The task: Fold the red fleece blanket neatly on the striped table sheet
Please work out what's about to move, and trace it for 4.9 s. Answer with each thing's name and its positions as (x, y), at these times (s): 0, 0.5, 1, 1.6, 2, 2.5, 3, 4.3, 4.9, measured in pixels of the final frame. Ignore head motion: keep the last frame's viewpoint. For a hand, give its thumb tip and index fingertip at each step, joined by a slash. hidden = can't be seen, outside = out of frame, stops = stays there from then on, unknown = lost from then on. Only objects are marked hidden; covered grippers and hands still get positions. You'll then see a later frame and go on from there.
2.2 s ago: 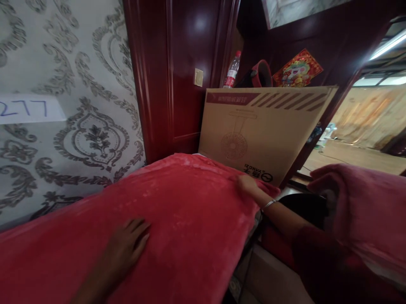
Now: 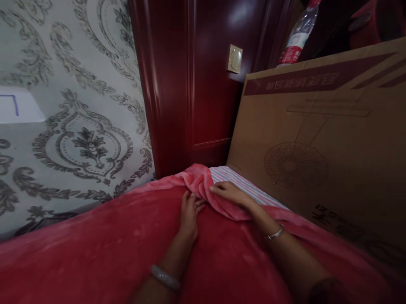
red fleece blanket: (143, 253) (130, 260) (138, 254) (151, 250) (150, 248) (150, 248) (150, 254) outside outside
right hand: (209, 190)/(216, 196) (210, 223)/(208, 228) (219, 169)/(215, 172) (226, 187)/(225, 181) (230, 186)/(229, 178) (229, 176)/(229, 169) (220, 171)/(217, 166) (208, 214)/(207, 203) (200, 247)/(201, 231)

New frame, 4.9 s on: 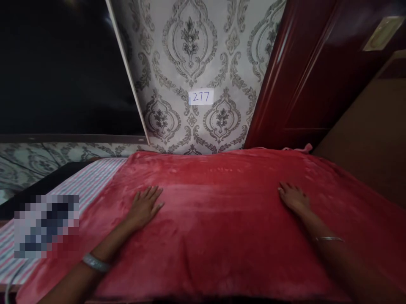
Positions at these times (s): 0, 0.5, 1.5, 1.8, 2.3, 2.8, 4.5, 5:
red fleece blanket: (222, 215) (220, 212) (211, 209) (210, 207) (209, 208) (206, 206) (216, 211) (217, 207)
left hand: (160, 203)/(161, 191) (165, 187)/(165, 188) (150, 181)/(149, 185) (147, 179)/(145, 182) (145, 175)/(143, 178) (145, 176)/(145, 178) (157, 191)/(153, 194) (148, 186)/(144, 194)
right hand: (278, 186)/(277, 182) (220, 186)/(219, 187) (228, 185)/(226, 188) (229, 183)/(228, 186) (219, 194)/(218, 185) (229, 181)/(227, 185) (226, 192)/(232, 195) unknown

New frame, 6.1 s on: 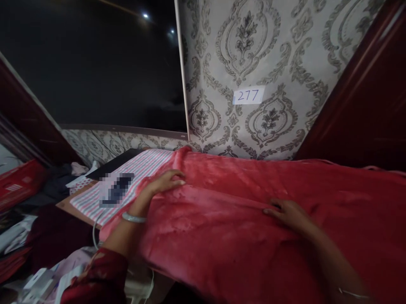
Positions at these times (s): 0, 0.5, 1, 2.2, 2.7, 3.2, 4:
red fleece blanket: (254, 220) (254, 225) (254, 223) (263, 210) (260, 211) (269, 214) (259, 214)
left hand: (180, 181)/(182, 176) (201, 188)/(200, 190) (208, 189)/(201, 190) unknown
right hand: (264, 208)/(273, 213) (264, 204)/(275, 210) (264, 202)/(276, 208) (329, 199)/(321, 198) (332, 213)/(324, 200) (340, 210)/(329, 209) (335, 217)/(335, 220)

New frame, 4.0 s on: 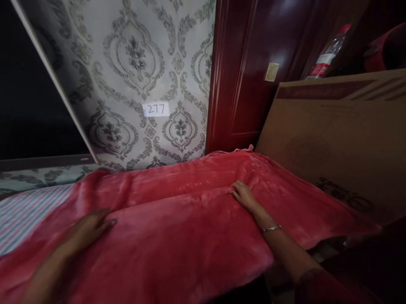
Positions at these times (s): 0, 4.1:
red fleece blanket: (190, 215) (188, 206)
left hand: (112, 218)/(112, 214) (75, 211)/(66, 220)
right hand: (230, 190)/(230, 192) (195, 192)/(191, 190)

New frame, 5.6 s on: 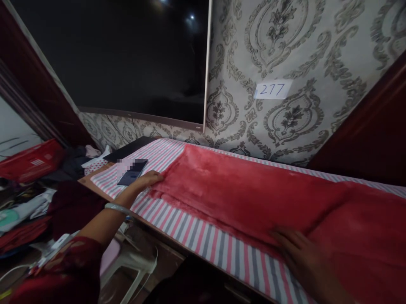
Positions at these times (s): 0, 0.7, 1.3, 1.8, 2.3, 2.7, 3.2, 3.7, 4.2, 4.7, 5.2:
red fleece blanket: (289, 211) (293, 214) (285, 208) (286, 215) (284, 208) (260, 199) (236, 186) (231, 179) (219, 184) (254, 197) (249, 192)
left hand: (167, 180)/(161, 181) (167, 181)/(160, 181) (168, 171)/(164, 168) unknown
right hand: (282, 242)/(268, 232) (281, 249)/(271, 239) (293, 241)/(276, 229) (287, 252)/(271, 237) (282, 247)/(273, 233) (221, 165)/(217, 159) (193, 157)/(194, 156) (185, 149)/(186, 149) (182, 171)/(177, 165) (197, 233)/(186, 205) (265, 242)/(256, 218)

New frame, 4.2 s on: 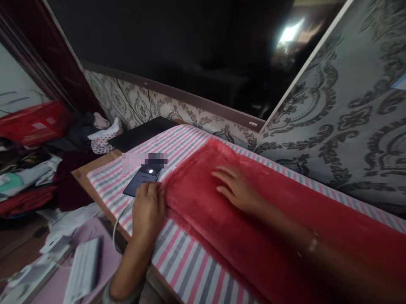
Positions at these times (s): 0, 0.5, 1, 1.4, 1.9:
red fleece blanket: (301, 245) outside (372, 283) (362, 277) (362, 276)
left hand: (161, 190)/(161, 184) (167, 190)/(166, 178) (279, 225)/(282, 209) (393, 283)/(394, 260) (381, 285)/(381, 259)
right hand: (218, 187)/(210, 173) outside/(235, 266) outside outside unknown

